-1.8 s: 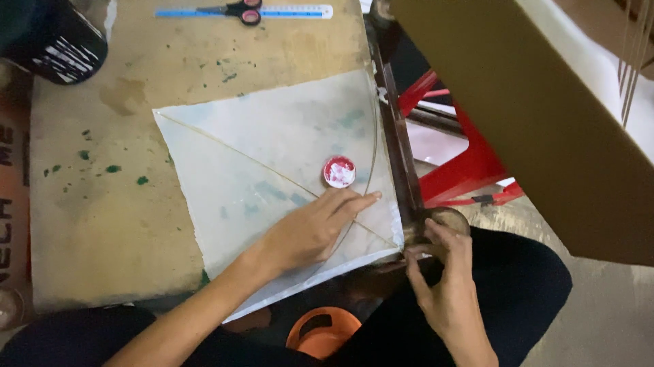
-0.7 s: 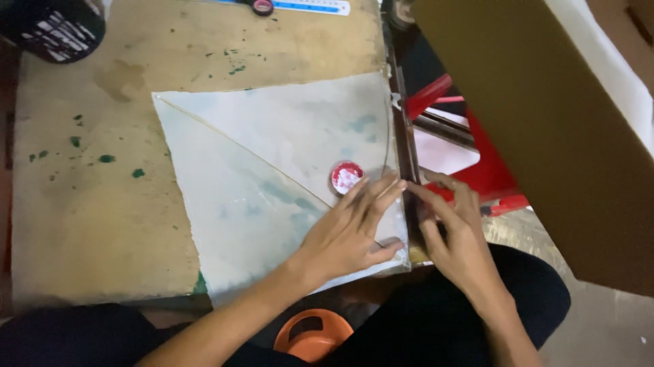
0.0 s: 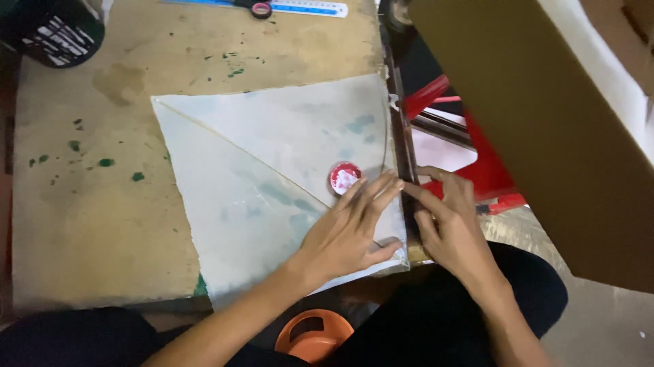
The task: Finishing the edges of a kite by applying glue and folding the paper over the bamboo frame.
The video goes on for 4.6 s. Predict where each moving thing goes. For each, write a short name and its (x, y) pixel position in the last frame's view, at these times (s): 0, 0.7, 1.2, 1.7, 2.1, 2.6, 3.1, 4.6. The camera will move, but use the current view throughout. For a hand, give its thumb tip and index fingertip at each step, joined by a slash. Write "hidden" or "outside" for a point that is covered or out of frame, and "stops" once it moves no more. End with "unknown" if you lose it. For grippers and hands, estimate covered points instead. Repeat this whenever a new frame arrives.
small red cap of white glue: (345, 178) (345, 178) (345, 178) (345, 178) (345, 178) (345, 178) (345, 178) (367, 124)
left hand: (402, 244)/(402, 182) (402, 244)/(401, 183) (395, 242)/(393, 185) (396, 242)/(394, 186) (400, 245)/(391, 187) (398, 216)/(396, 164) (398, 217)/(397, 148) (383, 143)/(377, 81)
right hand: (422, 210)/(398, 188) (431, 194)/(405, 171) (394, 179)/(372, 172) (383, 185)/(365, 176) (416, 178)/(389, 164) (427, 199)/(400, 185) (424, 199)/(397, 183) (412, 173)/(395, 143)

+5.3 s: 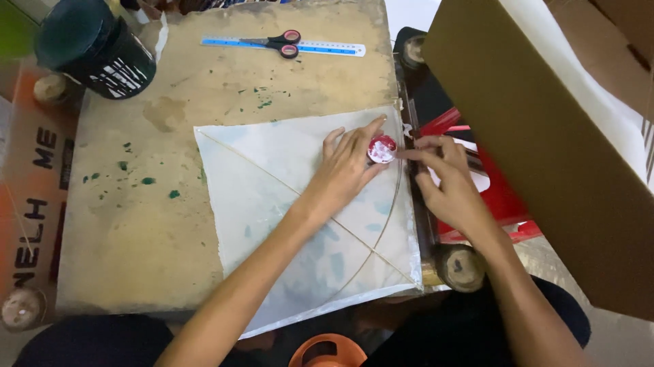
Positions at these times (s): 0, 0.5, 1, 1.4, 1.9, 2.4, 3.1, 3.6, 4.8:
left hand: (385, 167)/(384, 119) (381, 168)/(379, 118) (409, 204)/(416, 151) (406, 203)/(412, 178) (406, 204)/(407, 173) (403, 205)/(404, 173) (404, 206)/(404, 177) (404, 205)/(406, 177) (377, 168)/(372, 116)
right hand: (423, 176)/(402, 159) (425, 174)/(400, 152) (443, 194)/(420, 170) (438, 195)/(415, 176) (434, 199)/(409, 183) (434, 196)/(409, 183) (440, 193)/(417, 183) (434, 198)/(412, 201) (399, 158)/(376, 151)

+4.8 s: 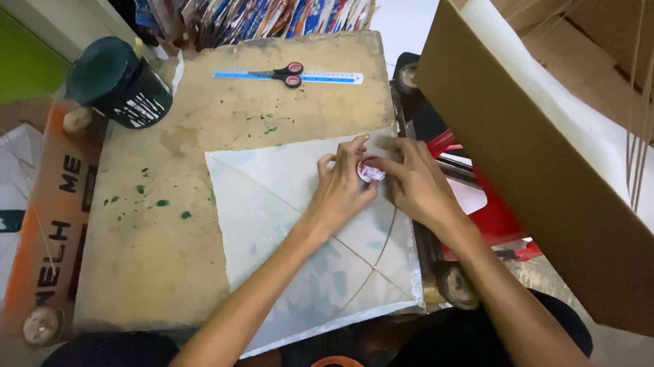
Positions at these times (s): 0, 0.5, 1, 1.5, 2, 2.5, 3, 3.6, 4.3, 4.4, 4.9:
small red cap of white glue: (371, 169) (350, 160) (350, 160) (350, 160) (350, 160) (352, 162) (351, 161) (359, 160) (350, 156) stops
left hand: (374, 186)/(367, 137) (403, 195)/(401, 159) (404, 199)/(393, 160) (407, 208)/(393, 157) (411, 221)/(393, 155) (388, 188)/(368, 150) (354, 174)/(344, 132) (361, 176)/(367, 147) (404, 194)/(396, 143) stops
right hand: (393, 175)/(372, 170) (438, 182)/(413, 165) (425, 187)/(403, 182) (424, 197)/(406, 197) (425, 200)/(410, 203) (408, 168)/(390, 161) (391, 169)/(367, 160) (438, 174)/(411, 154) (422, 177)/(401, 167) (421, 178)/(402, 172) (423, 185)/(409, 188)

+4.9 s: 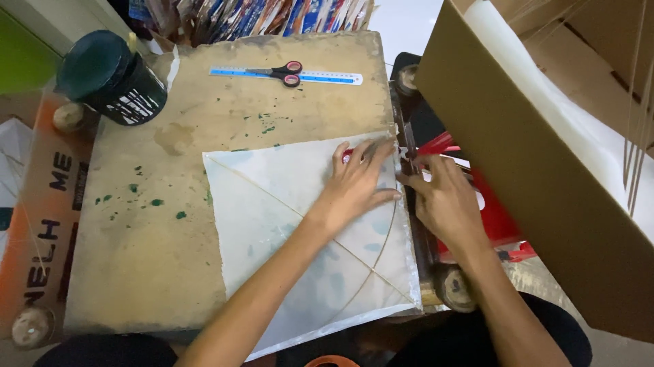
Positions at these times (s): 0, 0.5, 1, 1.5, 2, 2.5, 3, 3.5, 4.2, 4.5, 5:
small red cap of white glue: (348, 157) (348, 157) (348, 157) (348, 158) (347, 160) (342, 156) (337, 158) (331, 161) stops
left hand: (398, 197)/(393, 141) (399, 198)/(392, 139) (396, 197)/(391, 137) (393, 192)/(393, 138) (350, 175)/(343, 130) (343, 171)/(342, 122) (360, 165)/(360, 128) (404, 189)/(396, 129) (399, 192)/(393, 128) (398, 192)/(394, 124) (399, 193)/(388, 111)
right hand: (422, 186)/(407, 189) (419, 182)/(406, 180) (415, 178)/(400, 168) (413, 190)/(394, 162) (378, 171)/(363, 165) (397, 168)/(376, 148) (426, 168)/(405, 146) (426, 166)/(406, 152) (416, 172)/(401, 172) (413, 157)/(396, 146) (408, 155)/(393, 137)

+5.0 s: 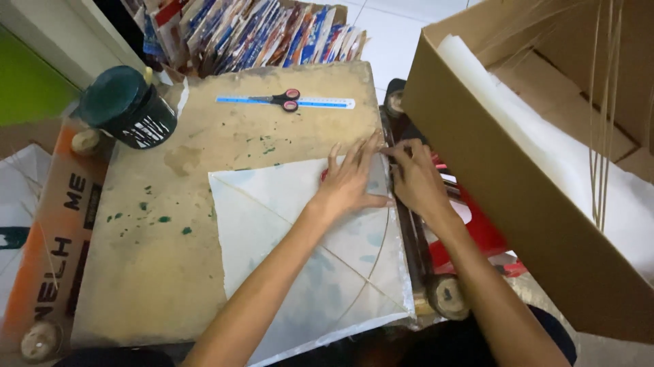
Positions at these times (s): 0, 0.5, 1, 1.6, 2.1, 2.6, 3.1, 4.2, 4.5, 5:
white paper kite with bamboo frame: (311, 247) (311, 247) (311, 247) (311, 247) (311, 247) (311, 247) (311, 247) (312, 245) (311, 244) (308, 234)
small red cap of white glue: (326, 175) (326, 175) (326, 175) (326, 175) (326, 175) (330, 179) (318, 128) stops
left hand: (391, 206)/(377, 131) (392, 206)/(375, 131) (392, 209)/(381, 137) (388, 218)/(384, 141) (381, 210)/(397, 151) (327, 199)/(326, 151) (306, 139)/(311, 92) (364, 319)/(384, 310) (372, 323)/(383, 314) (356, 314)/(370, 300)
right hand: (398, 171)/(384, 155) (402, 166)/(387, 157) (411, 209)/(393, 207) (418, 270)/(400, 261) (435, 276)/(407, 254) (344, 200)/(346, 147) (314, 146)/(315, 99) (410, 252)/(416, 212) (422, 231)/(434, 202) (420, 189)/(419, 191)

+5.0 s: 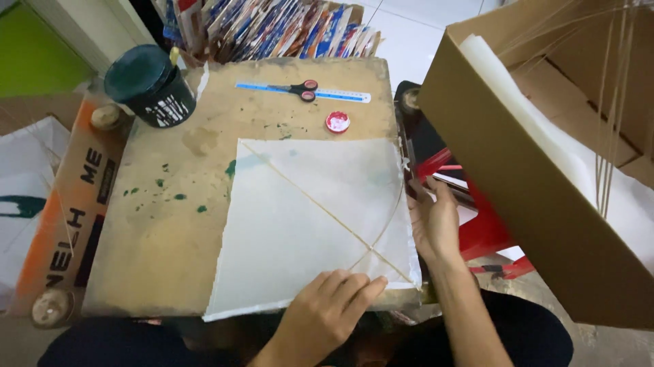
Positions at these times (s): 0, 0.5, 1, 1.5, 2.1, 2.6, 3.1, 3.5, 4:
white paper kite with bamboo frame: (319, 218) (316, 225) (319, 219) (321, 219) (320, 219) (319, 217) (321, 215) (319, 220) (282, 243)
left hand: (367, 290)/(381, 278) (396, 193)/(390, 173) (399, 123)/(380, 127) (393, 130)/(389, 129) (402, 145)/(393, 131) (390, 146)/(394, 126) (396, 141)/(401, 121) (387, 141)/(392, 120) (370, 184)/(386, 167)
right hand: (429, 182)/(428, 183) (418, 176)/(428, 174) (420, 170)/(433, 176) (428, 168)/(437, 173) (409, 163)/(432, 168) (409, 167)/(433, 170) (411, 161)/(433, 167) (410, 165)/(435, 167) (375, 220)/(398, 228)

